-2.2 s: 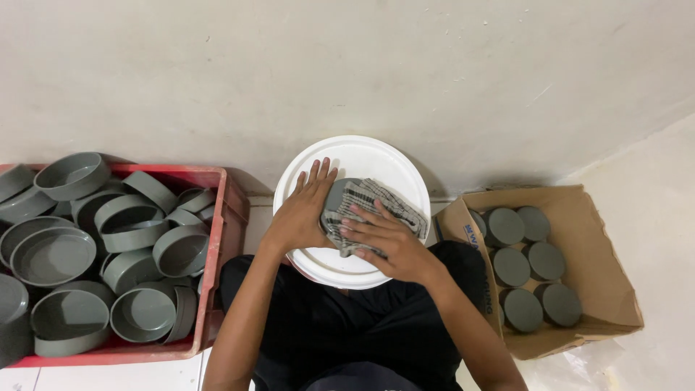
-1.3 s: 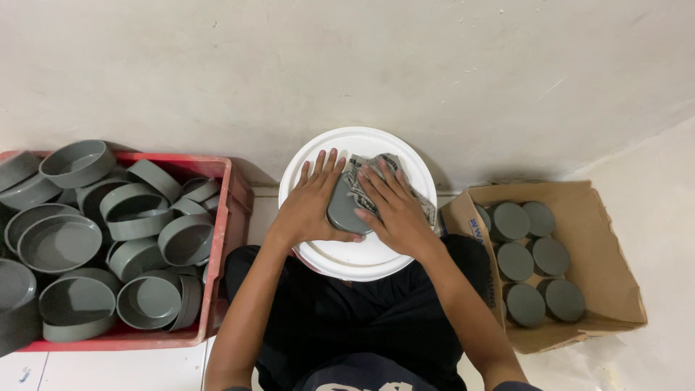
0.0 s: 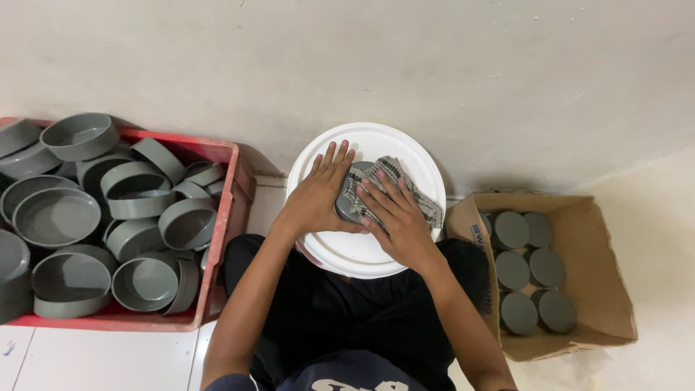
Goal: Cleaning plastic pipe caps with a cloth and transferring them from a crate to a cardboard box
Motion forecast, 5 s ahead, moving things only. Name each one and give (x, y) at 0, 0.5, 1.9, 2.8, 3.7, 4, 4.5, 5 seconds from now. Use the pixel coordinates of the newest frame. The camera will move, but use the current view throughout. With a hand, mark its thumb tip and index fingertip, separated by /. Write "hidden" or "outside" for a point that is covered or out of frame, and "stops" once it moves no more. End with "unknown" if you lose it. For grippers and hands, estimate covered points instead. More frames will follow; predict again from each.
right hand: (363, 218)/(356, 191) (362, 220)/(357, 193) (360, 223)/(352, 199) (367, 225)/(354, 215) (364, 212)/(358, 187) (357, 220)/(356, 190) (352, 230)/(347, 200) (351, 222)/(346, 190)

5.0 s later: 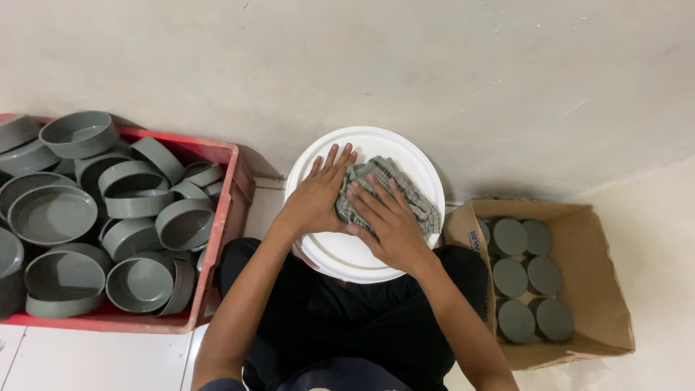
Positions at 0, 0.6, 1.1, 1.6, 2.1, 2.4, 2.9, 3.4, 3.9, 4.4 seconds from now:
right hand: (349, 226)/(345, 195) (351, 241)/(341, 217) (356, 230)/(348, 203) (350, 225)/(346, 195) (348, 228)/(344, 196) (371, 221)/(372, 185) (376, 230)/(370, 203) (369, 243)/(361, 215) (361, 236)/(353, 207) (351, 228)/(349, 195)

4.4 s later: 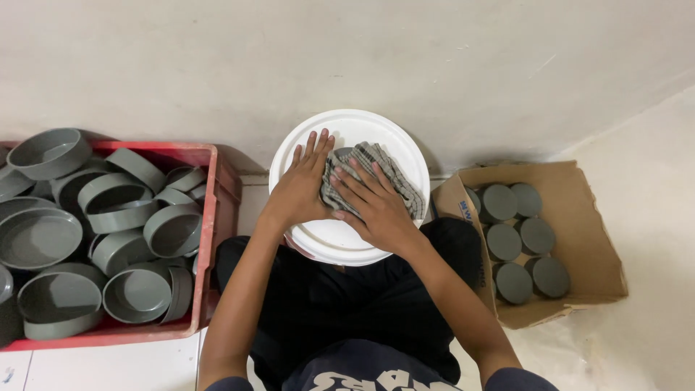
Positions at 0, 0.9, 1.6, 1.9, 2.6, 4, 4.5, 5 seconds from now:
gray checkered cloth: (371, 182) (379, 181) (393, 165) (398, 157) (398, 157) (398, 157) (388, 159) (355, 184)
left hand: (347, 223)/(333, 139) (356, 225)/(337, 140) (358, 227)/(337, 142) (359, 228)/(336, 143) (341, 224)/(334, 138) (328, 226)/(317, 168) (353, 236)/(330, 152) (356, 229)/(337, 147)
right hand: (335, 212)/(329, 180) (362, 197)/(358, 166) (381, 163)/(379, 145) (359, 193)/(355, 148) (366, 220)/(364, 141) (365, 220)/(368, 168) (380, 181)/(384, 147) (345, 222)/(345, 201)

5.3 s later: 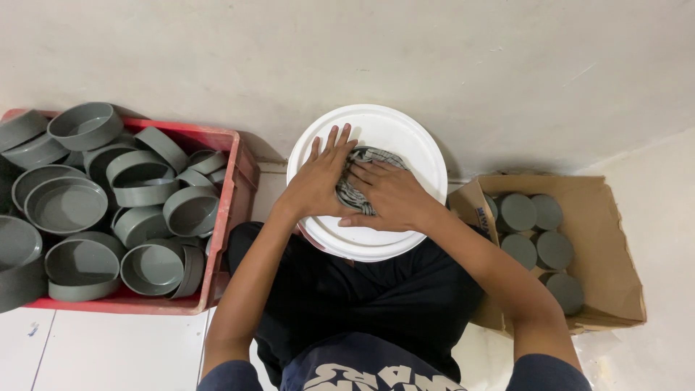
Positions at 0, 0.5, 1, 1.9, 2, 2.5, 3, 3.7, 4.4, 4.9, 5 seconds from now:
gray plastic pipe cap: (364, 180) (366, 178) (368, 177) (370, 179) (370, 179) (369, 178) (369, 180) (369, 181) (372, 167) (373, 178) (375, 181)
gray checkered cloth: (369, 178) (371, 181) (378, 192) (369, 193) (367, 189) (374, 196) (461, 120) (426, 151) stops
left hand: (359, 221)/(357, 145) (358, 217)/(359, 140) (364, 219)/(356, 139) (359, 220)/(362, 142) (358, 219)/(361, 143) (367, 220)/(359, 142) (370, 226)/(358, 143) (370, 229)/(357, 135) (346, 190)/(357, 135) (358, 170)/(355, 157) (358, 176)/(335, 144)
right hand: (340, 224)/(348, 179) (340, 225)/(347, 194) (364, 226)/(371, 204) (357, 242)/(358, 204) (350, 246)/(352, 197) (369, 224)/(369, 205) (454, 141)/(464, 104) (379, 219)/(380, 145) (379, 202)/(388, 139) (397, 171)/(400, 146) (396, 172)/(413, 146)

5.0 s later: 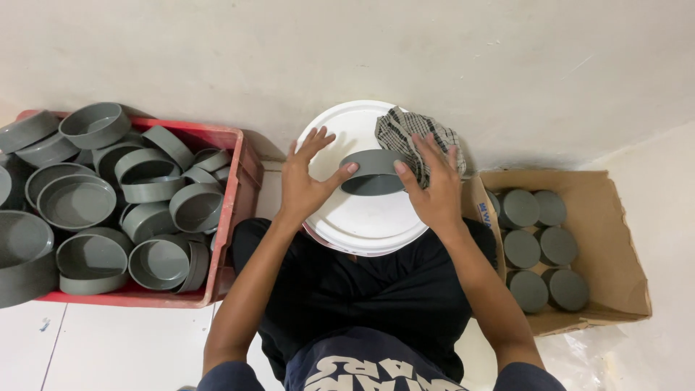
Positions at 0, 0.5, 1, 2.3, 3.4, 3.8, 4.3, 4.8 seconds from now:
gray plastic pipe cap: (374, 173) (367, 170) (359, 172) (374, 176) hidden hidden hidden hidden
gray checkered cloth: (421, 143) (421, 143) (418, 143) (397, 166) (392, 175) (393, 179) (389, 180) (394, 177)
left hand: (357, 168)/(335, 138) (347, 196)/(338, 147) (363, 222)/(349, 133) (375, 218)/(371, 134) (370, 218)/(367, 137) (373, 217)/(364, 142) (367, 207)/(365, 133) (371, 215)/(361, 132)
right hand: (394, 164)/(411, 138) (388, 194)/(397, 149) (394, 181)/(399, 135) (380, 178)/(374, 150) (368, 185)/(367, 156) (374, 197)/(363, 181) (363, 212)/(356, 197) (366, 206)/(357, 184)

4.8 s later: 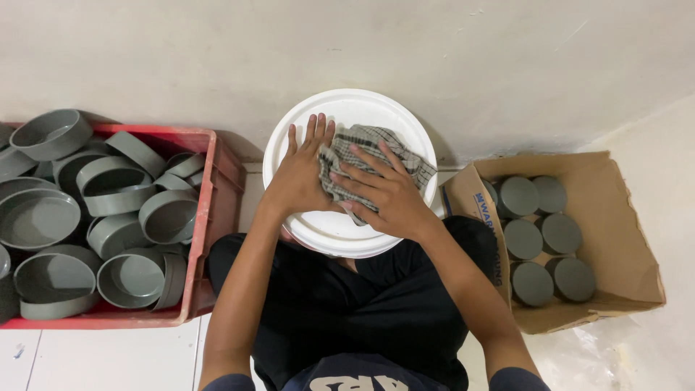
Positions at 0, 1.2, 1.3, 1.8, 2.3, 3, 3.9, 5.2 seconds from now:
gray checkered cloth: (371, 169) (368, 175) (367, 176) (367, 164) (369, 152) (369, 157) (363, 173) (368, 176)
right hand: (343, 204)/(332, 180) (334, 225)/(325, 179) (336, 228)/(324, 189) (330, 209)/(328, 164) (355, 178)/(347, 149) (341, 194)/(334, 153) (340, 224)/(326, 185) (339, 225)/(326, 185)

